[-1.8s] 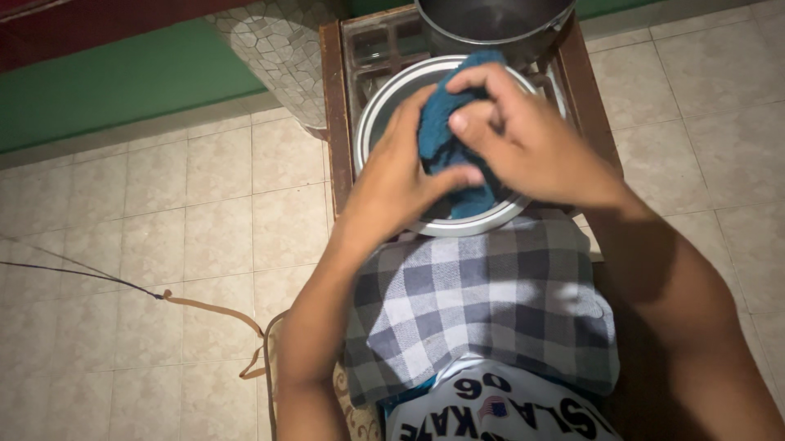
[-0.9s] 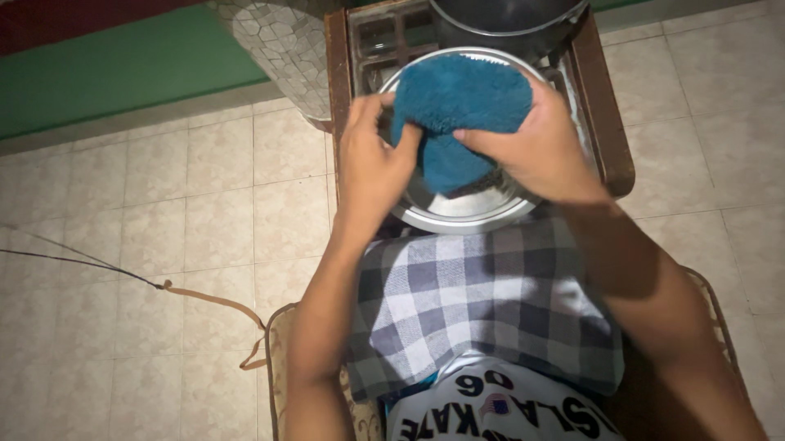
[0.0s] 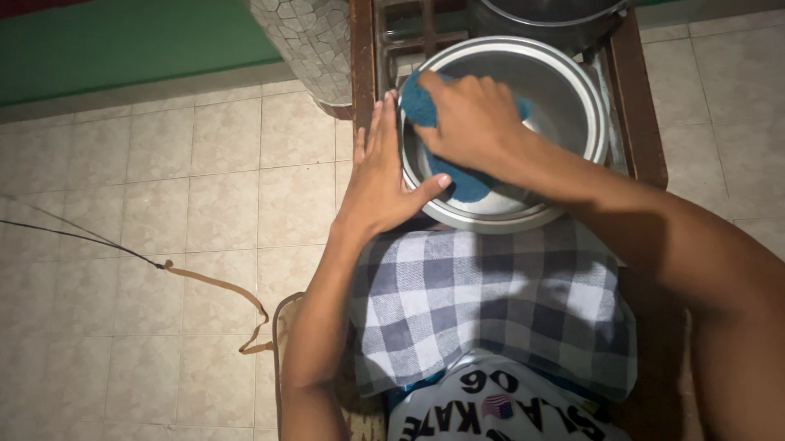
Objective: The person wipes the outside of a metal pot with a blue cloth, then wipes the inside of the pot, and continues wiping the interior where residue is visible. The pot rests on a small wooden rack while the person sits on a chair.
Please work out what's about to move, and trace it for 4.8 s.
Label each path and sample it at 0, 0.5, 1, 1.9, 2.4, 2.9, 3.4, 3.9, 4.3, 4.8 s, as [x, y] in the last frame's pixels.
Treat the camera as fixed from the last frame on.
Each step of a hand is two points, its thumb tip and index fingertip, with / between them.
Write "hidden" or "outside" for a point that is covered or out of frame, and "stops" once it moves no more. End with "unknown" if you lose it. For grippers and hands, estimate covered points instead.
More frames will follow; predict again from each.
blue cloth: [454, 135] [442, 98] [475, 106] [457, 80] [485, 104] [470, 85] [495, 80] [506, 109] [502, 40] [525, 46]
left hand: [451, 180]/[389, 97] [443, 187]/[381, 95] [429, 187]/[391, 97] [429, 190]/[392, 95] [429, 192]/[397, 98] [430, 193]/[395, 96] [429, 195]/[410, 101] [426, 193]/[416, 112] [458, 195]/[419, 107] [459, 196]/[414, 112]
right hand: [420, 127]/[425, 86] [432, 154]/[408, 107] [467, 105]/[463, 46] [444, 135]/[422, 75] [476, 94]/[487, 30] [432, 132]/[423, 68] [462, 120]/[448, 64] [501, 111]/[503, 40] [501, 77]/[485, 51] [486, 89]/[484, 59]

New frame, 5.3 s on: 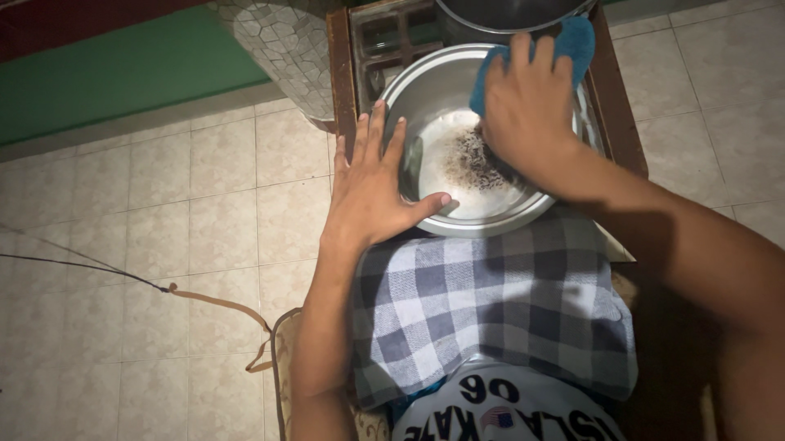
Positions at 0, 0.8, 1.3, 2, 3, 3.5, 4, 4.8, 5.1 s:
blue cloth: [532, 64] [462, 84] [491, 84] [496, 79] [429, 74] [463, 73] [462, 76] [419, 64] [425, 63]
silver metal pot: [477, 141] [479, 144] [478, 142] [479, 141] [469, 138] [464, 136] [458, 136] stops
left hand: [446, 202]/[396, 120] [444, 207]/[394, 119] [442, 208]/[393, 120] [444, 201]/[385, 115] [431, 154]/[365, 100] [427, 157]/[367, 110] [424, 155]/[361, 123] [412, 160]/[369, 143] [414, 157]/[361, 114]
right hand: [497, 111]/[506, 63] [446, 97]/[432, 52] [481, 69]/[479, 54] [466, 65]/[469, 55] [414, 86]/[405, 75] [453, 52]/[446, 28] [451, 58]/[448, 41] [394, 104]/[387, 89] [395, 108]/[379, 85]

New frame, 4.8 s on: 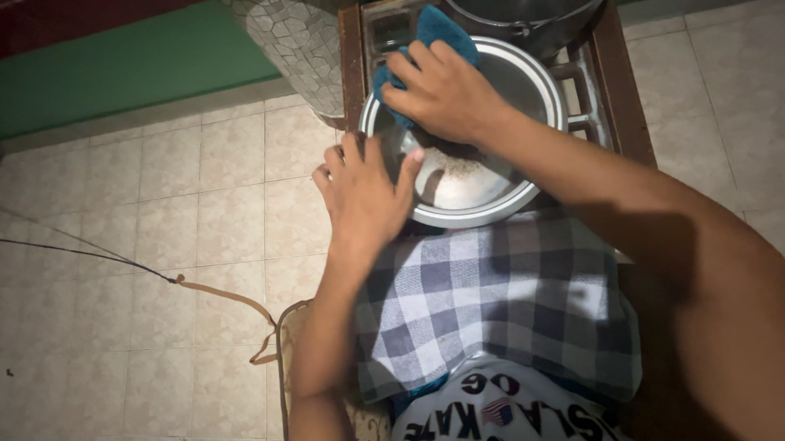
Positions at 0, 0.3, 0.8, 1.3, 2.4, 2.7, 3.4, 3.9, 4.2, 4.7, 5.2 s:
blue cloth: [427, 61] [433, 61] [468, 77] [498, 126] [491, 76] [506, 112] [440, 71] [461, 87] [490, 101] [469, 97] [457, 94]
left hand: [419, 156]/[376, 139] [421, 154]/[369, 111] [418, 158]/[375, 115] [413, 156]/[373, 115] [415, 156]/[370, 120] [416, 175]/[373, 136] [421, 144]/[364, 100] [413, 147]/[360, 99] [410, 146]/[361, 99] [413, 148]/[361, 102] [415, 142]/[362, 107]
right hand: [402, 101]/[395, 86] [403, 105]/[387, 82] [431, 90]/[415, 60] [479, 111]/[484, 71] [454, 77]/[451, 50] [482, 94]/[487, 80] [411, 97]/[396, 74] [433, 86]/[413, 55] [468, 87]/[461, 47] [446, 102]/[426, 54] [437, 102]/[405, 59]

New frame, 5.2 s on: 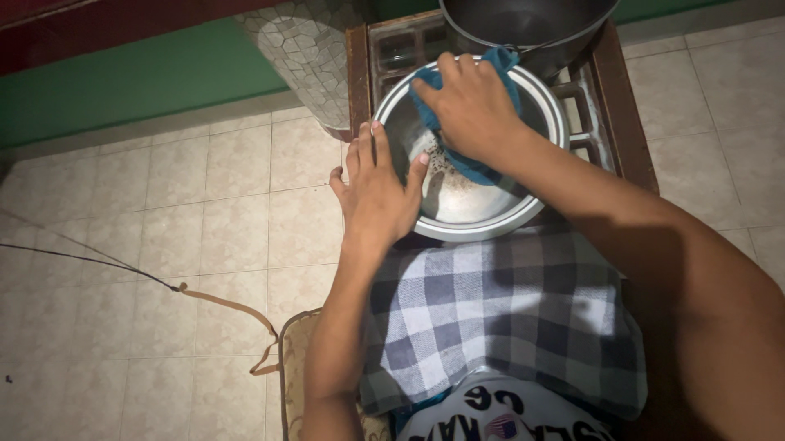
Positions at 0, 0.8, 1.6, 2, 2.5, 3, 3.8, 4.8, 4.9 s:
blue cloth: [466, 113] [501, 124] [483, 125] [446, 88] [475, 108] [497, 112] [483, 107] [481, 111] [469, 109]
left hand: [424, 158]/[373, 123] [420, 168]/[372, 139] [423, 145]/[379, 99] [426, 149]/[382, 100] [424, 149]/[379, 103] [420, 151]/[374, 109] [423, 153]/[371, 111] [422, 158]/[365, 123] [423, 156]/[367, 124]
right hand: [446, 119]/[416, 78] [476, 122]/[474, 66] [457, 132]/[450, 82] [418, 112]/[403, 93] [453, 112]/[436, 66] [478, 101]/[474, 57] [457, 109]/[446, 56] [454, 111]/[447, 51] [443, 116]/[438, 59]

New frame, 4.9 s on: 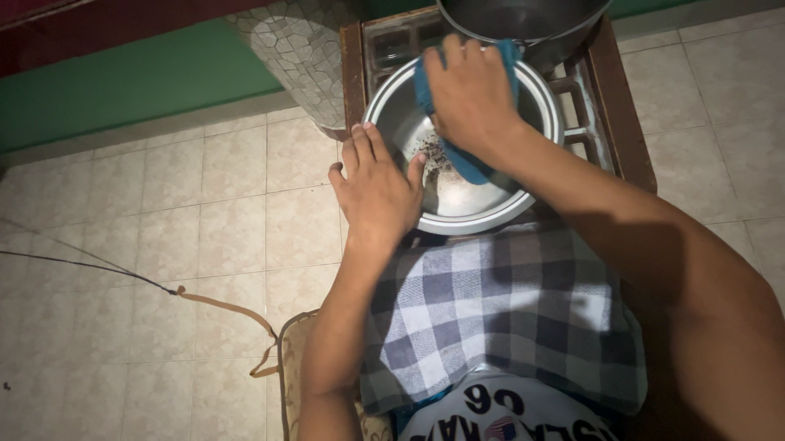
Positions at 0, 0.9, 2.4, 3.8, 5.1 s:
blue cloth: [466, 108] [443, 100] [450, 102] [451, 111] [489, 142]
left hand: [421, 156]/[364, 124] [393, 134]/[361, 124] [397, 144]/[370, 98] [411, 152]/[367, 106] [389, 141]/[366, 104]
right hand: [441, 114]/[434, 58] [417, 107]/[401, 85] [428, 109]/[408, 75] [426, 126]/[407, 89] [488, 186]/[454, 141]

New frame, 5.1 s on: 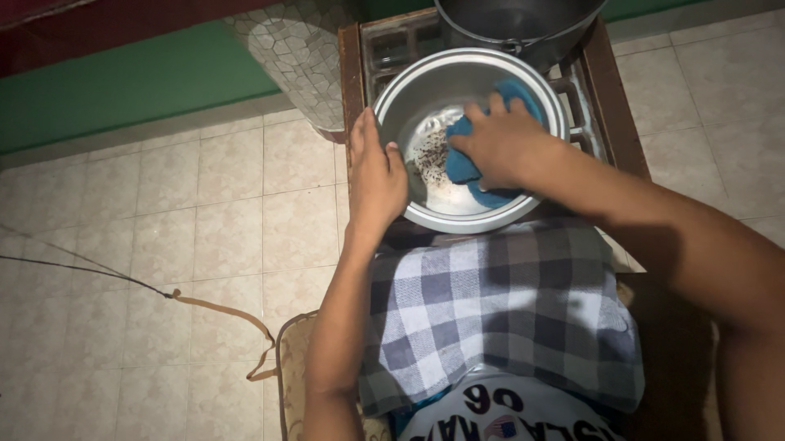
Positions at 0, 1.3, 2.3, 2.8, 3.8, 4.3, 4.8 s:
blue cloth: [488, 147] [474, 139] [454, 169] [461, 149] [452, 180] [443, 161] [469, 151]
left hand: [389, 145]/[366, 108] [391, 147]/[364, 108] [391, 147]/[362, 111] [393, 150]/[364, 112] [393, 148]/[363, 111] [393, 150]/[363, 111] [404, 150]/[372, 112]
right hand: [487, 190]/[453, 146] [459, 143]/[447, 139] [437, 180]/[427, 179] [442, 151]/[431, 145] [455, 184]/[424, 177] [441, 159]/[416, 154] [463, 151]/[439, 144]

